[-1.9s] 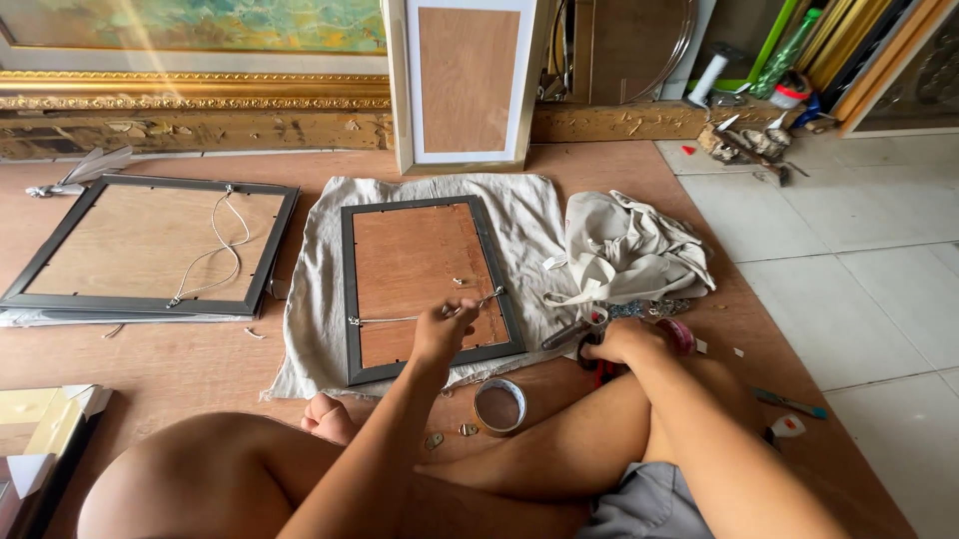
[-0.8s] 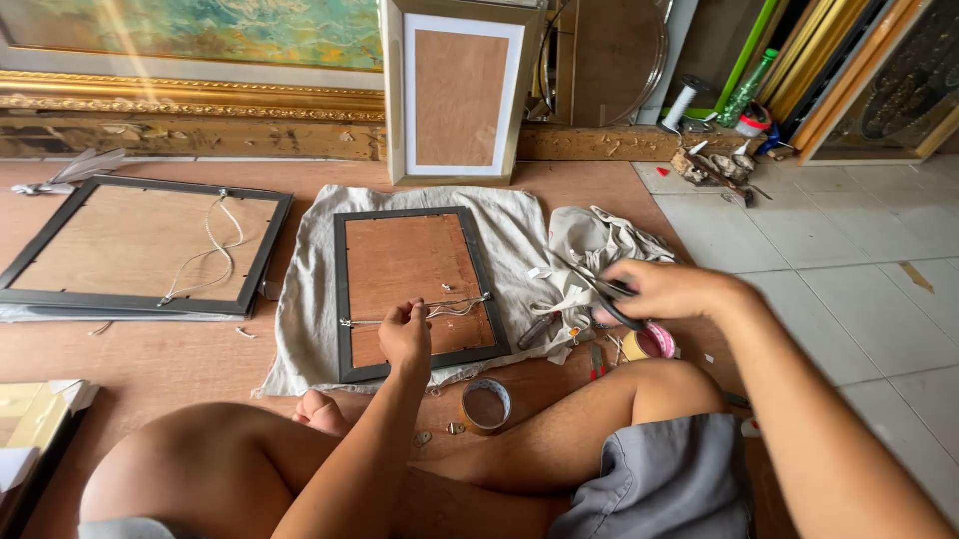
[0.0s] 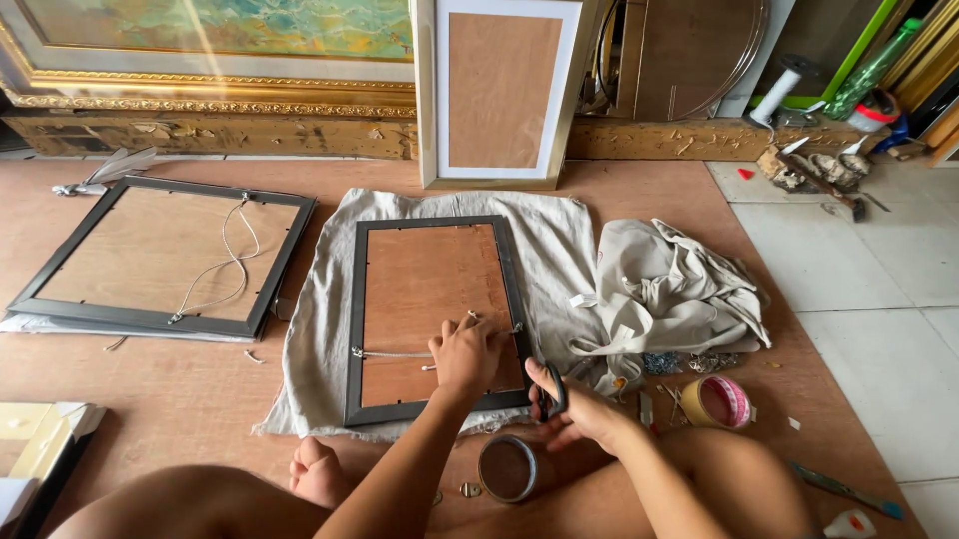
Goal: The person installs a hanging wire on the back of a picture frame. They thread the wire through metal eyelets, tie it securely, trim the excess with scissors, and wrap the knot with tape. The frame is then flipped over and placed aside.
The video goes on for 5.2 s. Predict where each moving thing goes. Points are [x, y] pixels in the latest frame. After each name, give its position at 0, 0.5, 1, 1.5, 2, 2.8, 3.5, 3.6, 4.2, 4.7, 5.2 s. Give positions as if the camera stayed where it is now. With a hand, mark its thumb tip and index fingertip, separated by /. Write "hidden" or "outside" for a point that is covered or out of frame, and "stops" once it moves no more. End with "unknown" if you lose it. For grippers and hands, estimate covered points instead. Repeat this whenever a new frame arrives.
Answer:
black-handled scissors: [545, 382] [525, 333] [519, 314] [526, 322] [549, 329] [599, 338] [579, 380] [581, 390] [588, 399] [628, 456] [628, 456]
brown tape roll: [509, 469] [509, 469] [509, 469] [509, 469] [509, 469] [509, 469] [509, 469] [509, 469] [509, 469] [503, 441] [518, 383]
white hanging cord: [426, 355] [426, 350] [428, 355] [428, 354] [447, 354] [447, 355] [438, 382] [440, 388] [439, 400] [403, 450] [403, 450]
left hand: [501, 335]/[497, 340] [482, 312]/[481, 332] [491, 321]/[494, 334] [489, 322]/[493, 335] [426, 278]/[438, 278] [515, 341]/[517, 327] [491, 419]/[468, 357] [477, 434]/[462, 372] [473, 418]/[464, 385] [489, 498]/[512, 451] [528, 443]/[541, 405]
right hand: [531, 360]/[532, 401] [523, 357]/[532, 412] [502, 321]/[502, 376] [509, 322]/[512, 371] [525, 324]/[533, 355] [578, 358]/[619, 347] [571, 378]/[577, 363] [572, 381]/[574, 365] [572, 386]/[561, 387] [523, 419]/[527, 437] [522, 423]/[539, 346]

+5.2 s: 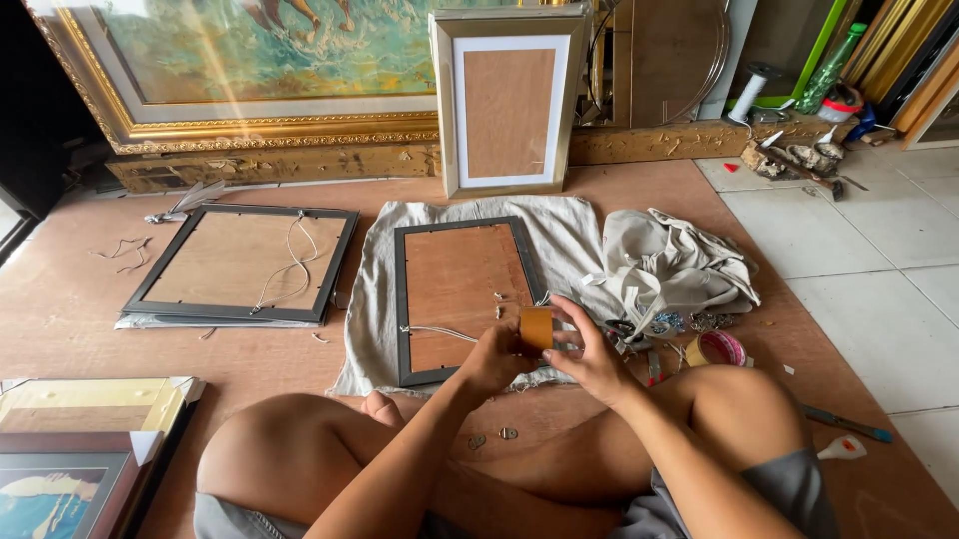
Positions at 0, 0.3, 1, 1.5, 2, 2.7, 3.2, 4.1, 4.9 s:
brown tape roll: [539, 329] [536, 318] [515, 318] [514, 327] [513, 334] [511, 336] [507, 362] [510, 406] [502, 404]
white hanging cord: [456, 335] [456, 335] [456, 335] [456, 335] [456, 335] [456, 335] [456, 335] [456, 335] [497, 259]
small strip of brown tape: hidden hidden hidden hidden hidden hidden [535, 347] [543, 286] [546, 269]
left hand: [551, 364]/[558, 335] [547, 356]/[548, 345] [526, 349]/[515, 351] [520, 353]/[515, 351] [524, 358]/[516, 360] [520, 354]/[511, 351] [523, 346]/[509, 354] [548, 398]/[515, 382] [530, 305]/[530, 304]
right hand: [545, 356]/[554, 298] [544, 342]/[545, 279] [532, 342]/[529, 319] [532, 346]/[545, 338] [541, 334]/[546, 330] [528, 341]/[532, 337] [540, 334]/[540, 330] [550, 282]/[552, 278] [545, 271]/[544, 260]

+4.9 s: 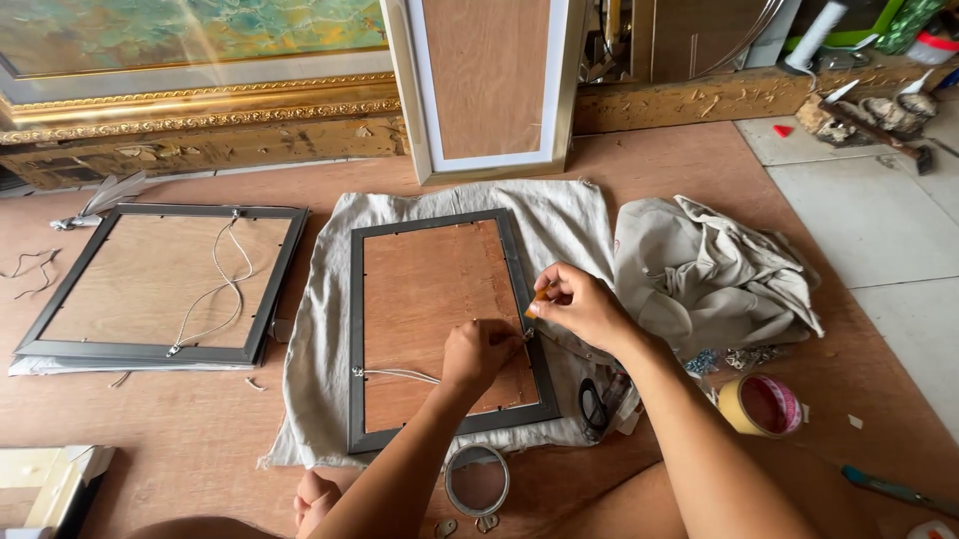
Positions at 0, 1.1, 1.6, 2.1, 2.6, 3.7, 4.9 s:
white hanging cord: [432, 379] [421, 369] [421, 368] [422, 366] [417, 366] [411, 369] [422, 389]
small strip of brown tape: [536, 302] [516, 319] [514, 319] [511, 320] [516, 313] [515, 326] [508, 328]
left hand: [517, 340]/[518, 337] [503, 333]/[504, 332] [505, 331]/[505, 332] [505, 330]/[507, 333] [504, 328]/[506, 332] [504, 329]/[505, 333] [510, 358]/[499, 344]
right hand: [534, 307]/[534, 289] [517, 340]/[517, 308] [515, 341]/[514, 304] [517, 338]/[504, 279] [520, 338]/[511, 279] [521, 339]/[512, 293] [519, 340]/[507, 304]

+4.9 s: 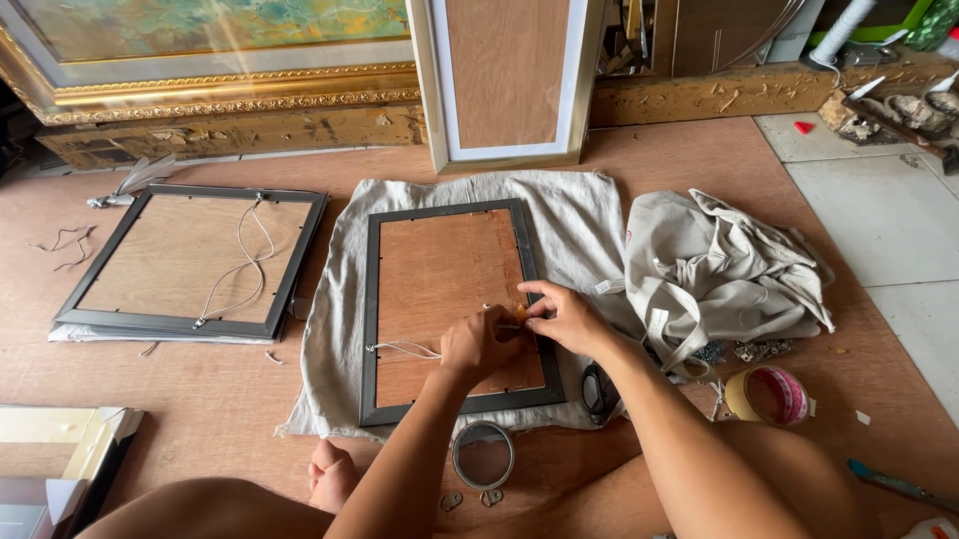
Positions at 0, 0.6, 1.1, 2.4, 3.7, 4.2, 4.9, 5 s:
left hand: [520, 341]/[510, 328] [515, 332]/[509, 327] [512, 327]/[506, 331] [512, 329]/[509, 328] [515, 317]/[510, 322] stops
right hand: [529, 325]/[518, 289] [524, 322]/[517, 290] [520, 311]/[519, 304] [535, 336]/[526, 319] [522, 333]/[535, 320] [530, 341]/[541, 338] [531, 336]/[524, 321] [528, 339]/[523, 326]

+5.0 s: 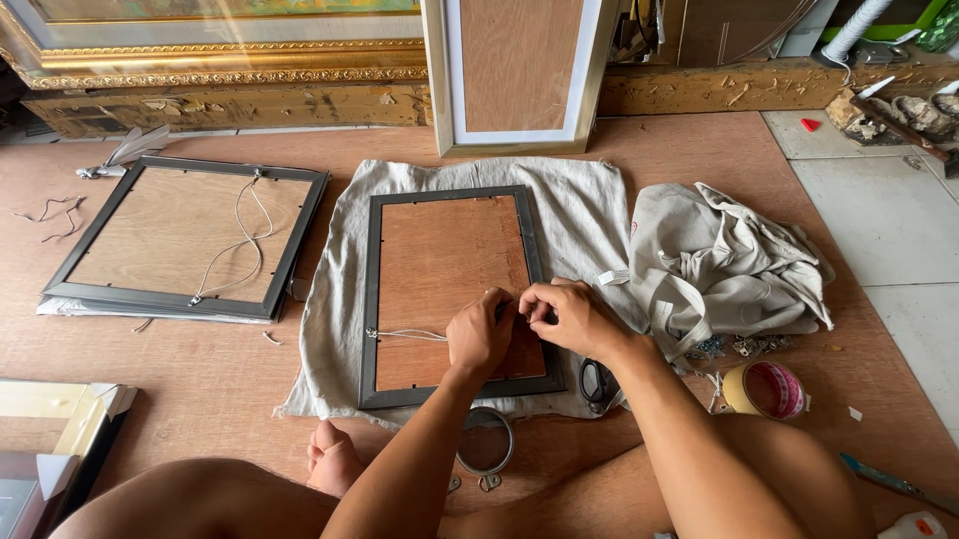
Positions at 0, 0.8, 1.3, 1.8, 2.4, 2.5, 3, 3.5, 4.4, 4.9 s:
right hand: [533, 326]/[529, 313] [525, 291]/[533, 277] [539, 291]/[539, 286] [530, 306]/[531, 304] [530, 309]/[534, 304] [531, 308]/[531, 300] [513, 318]/[529, 319] [534, 312]/[539, 309] [538, 295]/[532, 277] [526, 291]/[529, 277]

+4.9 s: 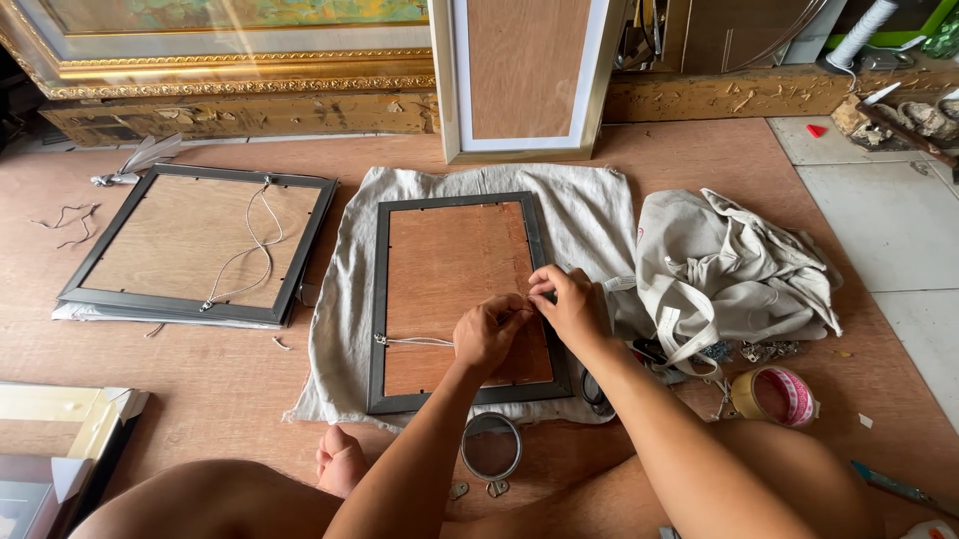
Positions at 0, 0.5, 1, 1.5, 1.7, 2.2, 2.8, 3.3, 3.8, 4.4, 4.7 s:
right hand: [532, 299]/[535, 284] [540, 301]/[538, 299] [537, 300]/[533, 299] [545, 294]/[547, 287] [546, 304]/[546, 300] [532, 327]/[537, 314] [530, 321]/[534, 310] [537, 322]/[546, 321] [537, 328]/[534, 302] [533, 322]/[526, 304] [536, 321]/[535, 313]

